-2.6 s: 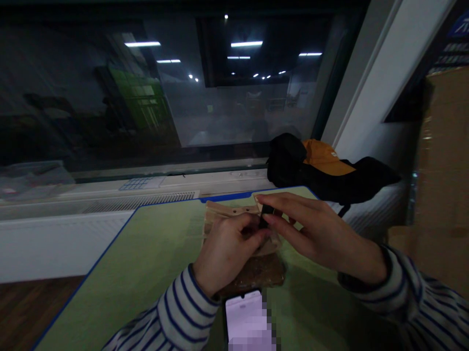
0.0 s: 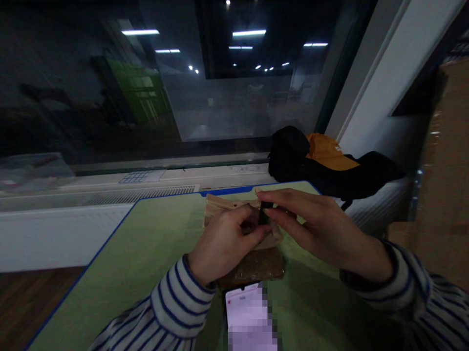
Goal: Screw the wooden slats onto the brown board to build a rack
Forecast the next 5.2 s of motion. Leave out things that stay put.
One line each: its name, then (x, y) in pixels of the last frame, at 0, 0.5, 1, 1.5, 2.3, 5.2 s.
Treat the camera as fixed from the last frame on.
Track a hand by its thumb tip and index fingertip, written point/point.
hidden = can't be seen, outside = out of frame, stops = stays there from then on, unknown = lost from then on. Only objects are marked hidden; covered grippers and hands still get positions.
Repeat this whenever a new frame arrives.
left hand: (267, 226)/(264, 226) (265, 227)/(265, 226) (266, 225)/(265, 225) (266, 226)/(266, 226) (265, 226)/(264, 226) (251, 242)/(252, 250)

